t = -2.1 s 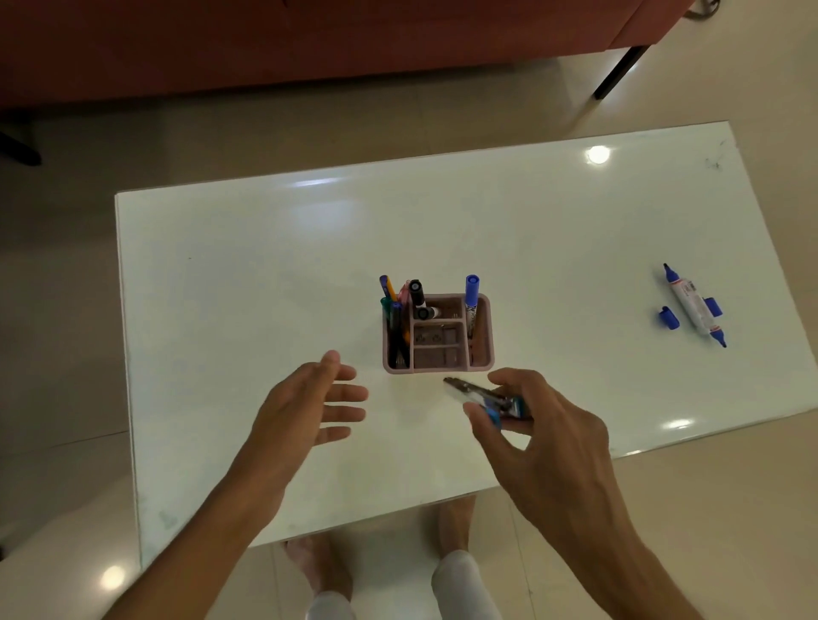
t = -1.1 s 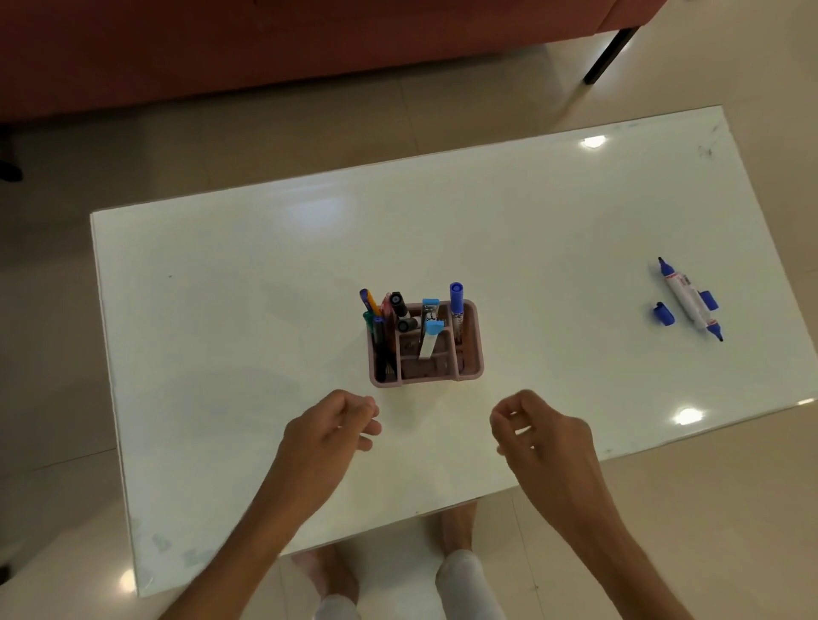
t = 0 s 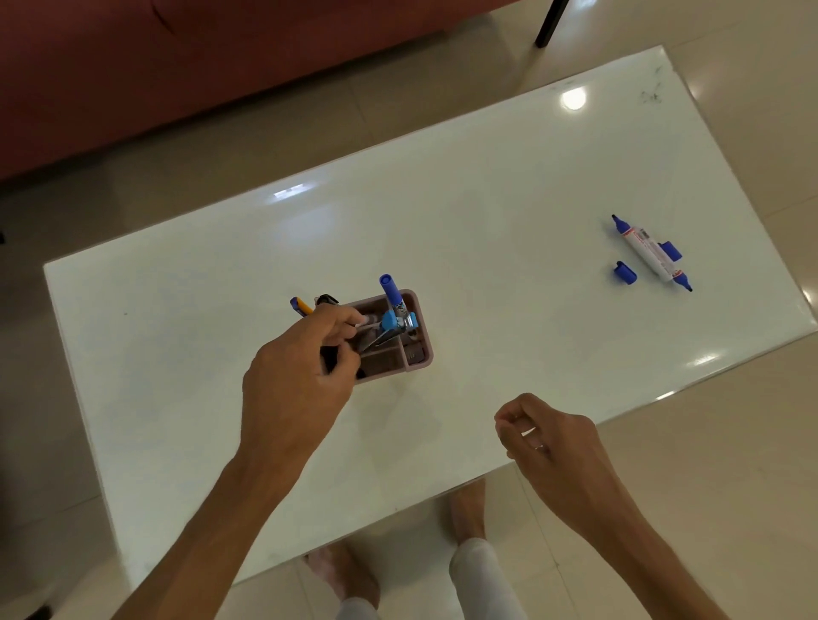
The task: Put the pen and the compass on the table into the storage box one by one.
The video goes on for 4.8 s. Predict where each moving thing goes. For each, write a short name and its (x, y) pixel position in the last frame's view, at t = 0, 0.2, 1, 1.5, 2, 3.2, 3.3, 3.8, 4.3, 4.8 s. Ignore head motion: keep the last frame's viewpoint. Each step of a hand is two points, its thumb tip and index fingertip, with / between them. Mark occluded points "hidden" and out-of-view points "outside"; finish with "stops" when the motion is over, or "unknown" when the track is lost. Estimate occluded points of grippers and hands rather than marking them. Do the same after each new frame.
metal compass with blue parts: (387, 329) (366, 353) stops
white marker with blue tip: (642, 249) (642, 249) (642, 249) (627, 248) (551, 332) (416, 413) (403, 418) (371, 462) (408, 356) (412, 324)
blue marker cap: (625, 272) (625, 272) (625, 272) (628, 267) hidden (346, 431) (351, 430) (314, 452) (375, 331) (412, 302)
left hand: (354, 342)/(356, 314) (390, 346)/(379, 302) (480, 361)/(474, 338) (497, 368)/(493, 344) (487, 392)/(482, 377) (336, 431)/(351, 402) (334, 425)/(347, 400) (328, 430)/(331, 460) (294, 357)/(310, 357) (277, 342)/(309, 350)
right hand: (509, 425)/(502, 433) (503, 426)/(496, 434) (586, 335)/(595, 308) (623, 277)/(643, 253) (543, 341)/(558, 338) (403, 411)/(387, 443) (396, 421)/(384, 443) (352, 461)/(354, 491) (372, 368)/(390, 381) (426, 321)/(439, 287)

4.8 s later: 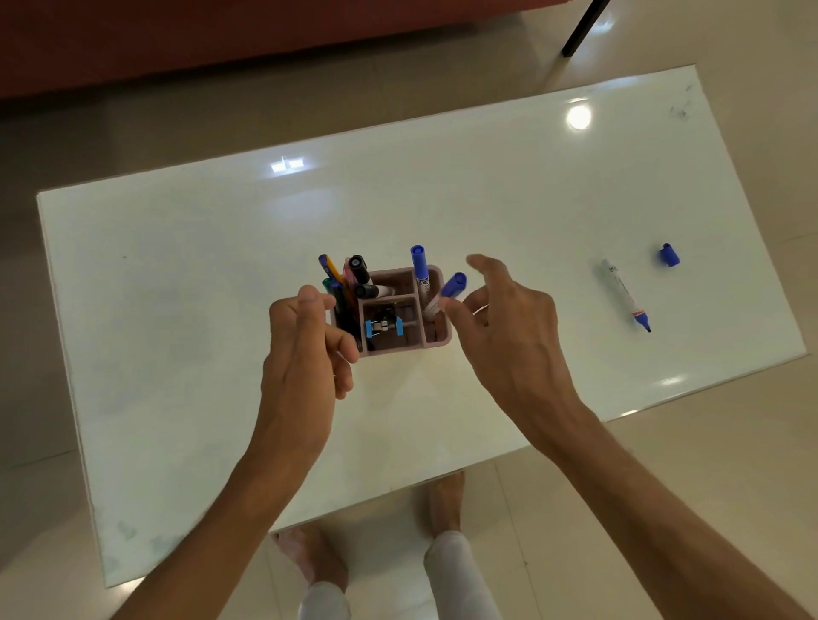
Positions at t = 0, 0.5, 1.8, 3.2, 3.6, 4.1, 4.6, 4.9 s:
white marker with blue tip: (626, 295) (626, 295) (581, 348) (455, 388) (418, 411) (409, 380) (407, 392) (408, 394)
blue marker cap: (668, 254) (668, 254) (516, 349) (355, 399) (347, 407) (354, 368) (350, 376) (372, 379)
left hand: (310, 291)/(339, 307) (436, 305)/(449, 321) (535, 323)/(530, 323) (379, 392)/(388, 411) (377, 375)/(356, 416) (360, 324)/(360, 374) (370, 332)/(375, 375) (359, 335)/(378, 363)
right hand: (458, 293)/(474, 261) (638, 309)/(660, 304) (541, 363)/(560, 333) (439, 395)/(435, 389) (403, 417)/(398, 401) (410, 398)/(417, 370) (412, 404)/(415, 372) (406, 402)/(409, 384)

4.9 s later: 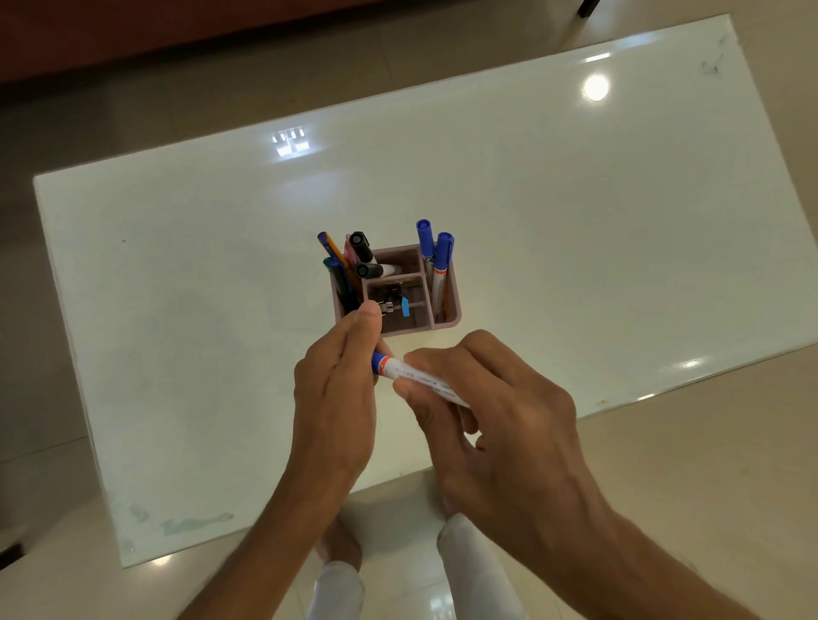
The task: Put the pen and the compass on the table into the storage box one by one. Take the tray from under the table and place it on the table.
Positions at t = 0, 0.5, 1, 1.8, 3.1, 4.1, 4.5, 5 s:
white marker with blue tip: (415, 377) (462, 327) (452, 292) (468, 283) hidden hidden hidden hidden
blue marker cap: (377, 362) (421, 293) (470, 275) (469, 262) hidden hidden hidden hidden
pink compartment storage box: (396, 290) (396, 290) (396, 290) (428, 297) (478, 313) stops
gray perforated plastic tray: hidden hidden hidden hidden (347, 440) (347, 440) (350, 434) (360, 521)
left hand: (363, 316)/(384, 345) (290, 268)/(406, 268) (259, 286)/(372, 301) (366, 332)/(368, 304) (273, 563)/(271, 529) (270, 439)/(271, 424) (250, 421)/(266, 417) (262, 518)/(276, 518)
right hand: (412, 385)/(416, 367) (461, 329)/(480, 341) (452, 286)/(455, 279) (487, 308)/(479, 301) (372, 556)/(376, 476) (436, 370)/(436, 346) (435, 358)/(425, 364) (432, 463)/(429, 464)

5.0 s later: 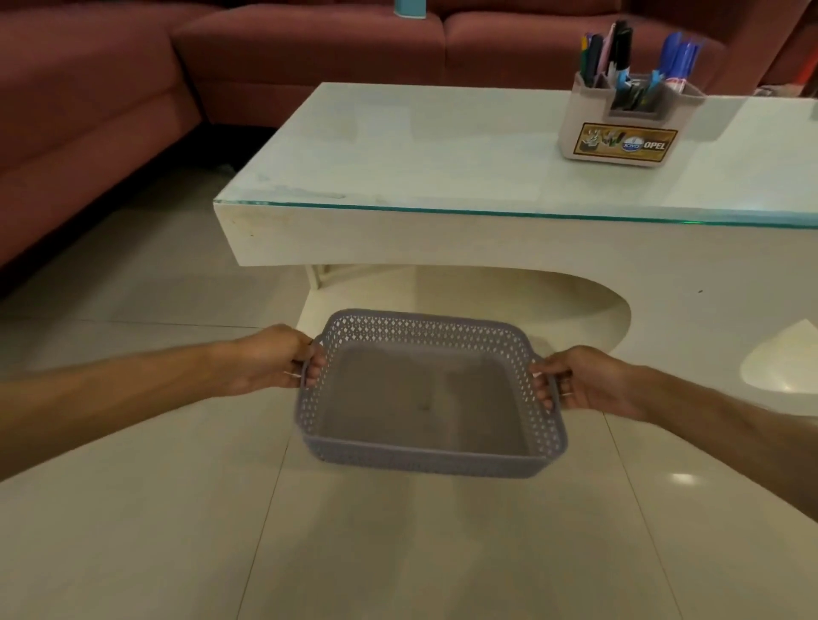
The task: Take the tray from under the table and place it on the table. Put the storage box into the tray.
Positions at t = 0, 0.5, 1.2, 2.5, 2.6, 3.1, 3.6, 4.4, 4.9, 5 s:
pink compartment storage box: (628, 123) (628, 123) (628, 123) (628, 123) (632, 112) (499, 60) (384, 113) (359, 130) (358, 119) (358, 119)
gray perforated plastic tray: (428, 394) (437, 307) (427, 137) (428, 135) (429, 133) (438, 138) stops
left hand: (306, 358)/(321, 365) (215, 235)/(249, 228) (292, 85)/(302, 93) (288, 72)/(306, 92) (286, 70)/(305, 91) (286, 61)/(308, 84) (276, 55)/(305, 82) (297, 71)/(316, 85) outside outside
right hand: (539, 375)/(533, 381) (654, 237)/(643, 261) (562, 90)/(560, 115) (674, 102)/(672, 114) (686, 90)/(688, 103) (559, 5)/(538, 11) (441, 52)/(412, 76) (390, 70)/(376, 90) outside outside

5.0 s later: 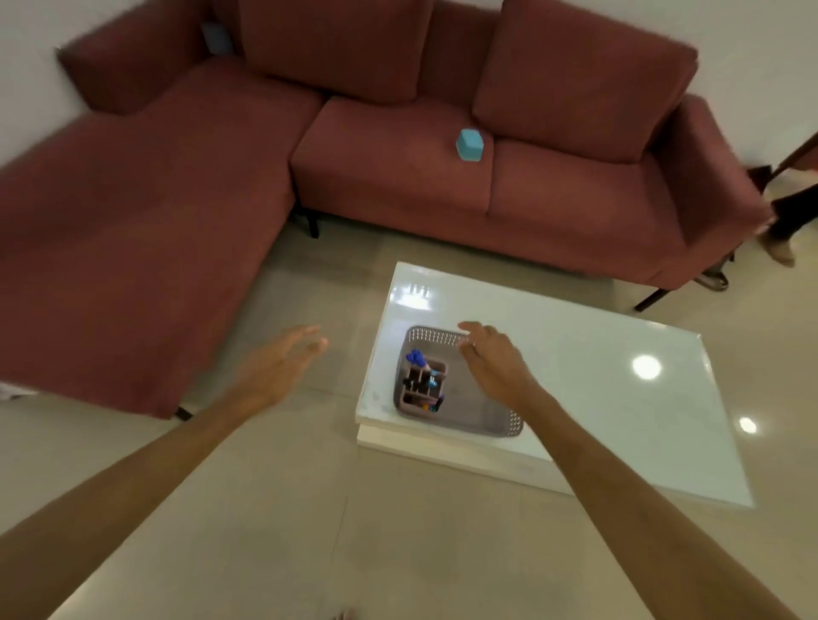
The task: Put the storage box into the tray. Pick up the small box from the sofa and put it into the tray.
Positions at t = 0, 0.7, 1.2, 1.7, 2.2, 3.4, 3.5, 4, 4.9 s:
small turquoise box with white lid: (469, 144) (469, 144) (469, 144) (469, 144) (469, 144) (483, 52) (485, 15) outside (465, 243)
left hand: (320, 339)/(322, 328) (73, 211)/(98, 183) (199, 142)/(214, 130) (295, 83)/(302, 86) (376, 48)/(382, 52) (408, 34)/(416, 33) (415, 8)/(422, 5) outside (471, 241)/(476, 248)
right hand: (467, 342)/(463, 328) (322, 258)/(334, 254) (283, 161)/(300, 167) (383, 140)/(381, 151) (435, 95)/(438, 102) (475, 52)/(499, 57) (477, 20)/(504, 22) outside (460, 252)/(489, 263)

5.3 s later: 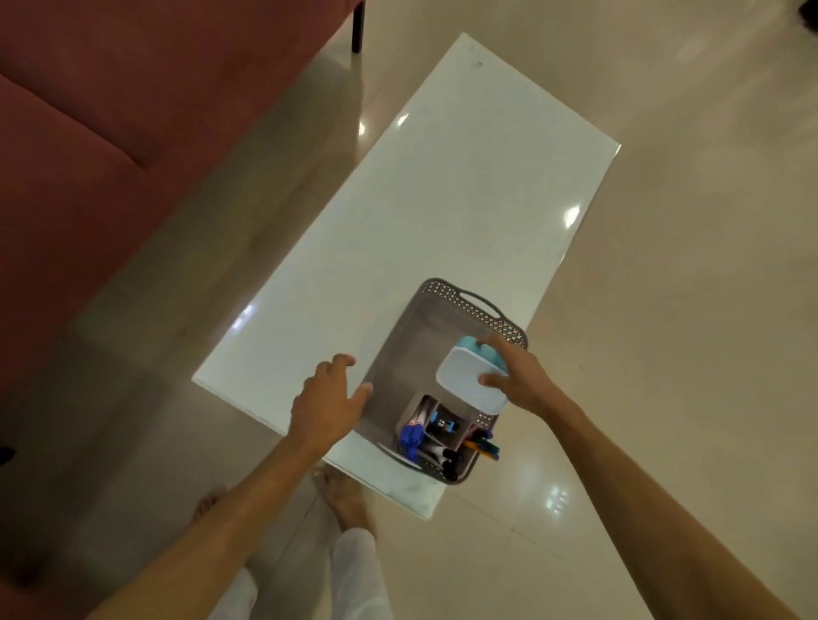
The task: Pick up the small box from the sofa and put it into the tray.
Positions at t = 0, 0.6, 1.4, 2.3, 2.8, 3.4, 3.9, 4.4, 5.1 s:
small turquoise box with white lid: (474, 375) (468, 391) (470, 375) stops
left hand: (369, 388)/(354, 367) (361, 420)/(357, 401) outside unknown
right hand: (482, 385)/(477, 353) (502, 406)/(487, 357) (144, 398)/(117, 310) unknown

